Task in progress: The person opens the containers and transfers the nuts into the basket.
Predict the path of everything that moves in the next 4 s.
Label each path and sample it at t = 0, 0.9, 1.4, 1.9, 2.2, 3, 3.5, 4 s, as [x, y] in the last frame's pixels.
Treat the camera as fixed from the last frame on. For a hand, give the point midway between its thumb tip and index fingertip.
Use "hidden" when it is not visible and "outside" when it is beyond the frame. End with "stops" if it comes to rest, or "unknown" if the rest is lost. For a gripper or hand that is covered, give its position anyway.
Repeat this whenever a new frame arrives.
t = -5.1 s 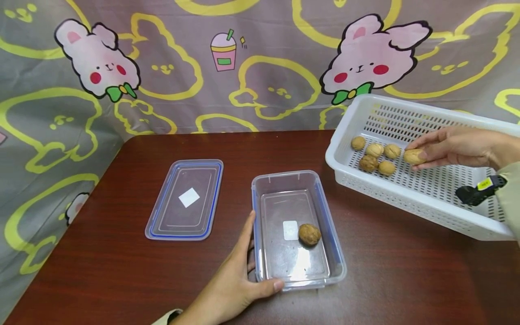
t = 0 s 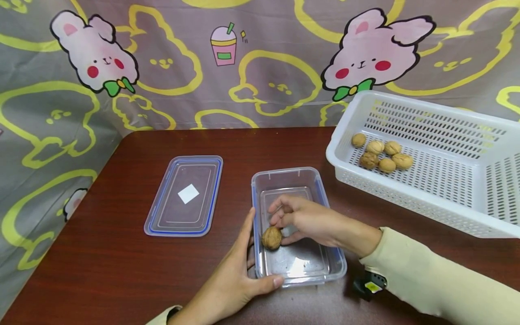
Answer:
dark brown walnut: [272, 238] [269, 233] [275, 225] [299, 204] [331, 181] [421, 115] [426, 120] [421, 136]
right hand: [271, 219] [265, 238] [270, 228] [295, 202] [331, 177] [429, 108] [431, 111] [421, 131]

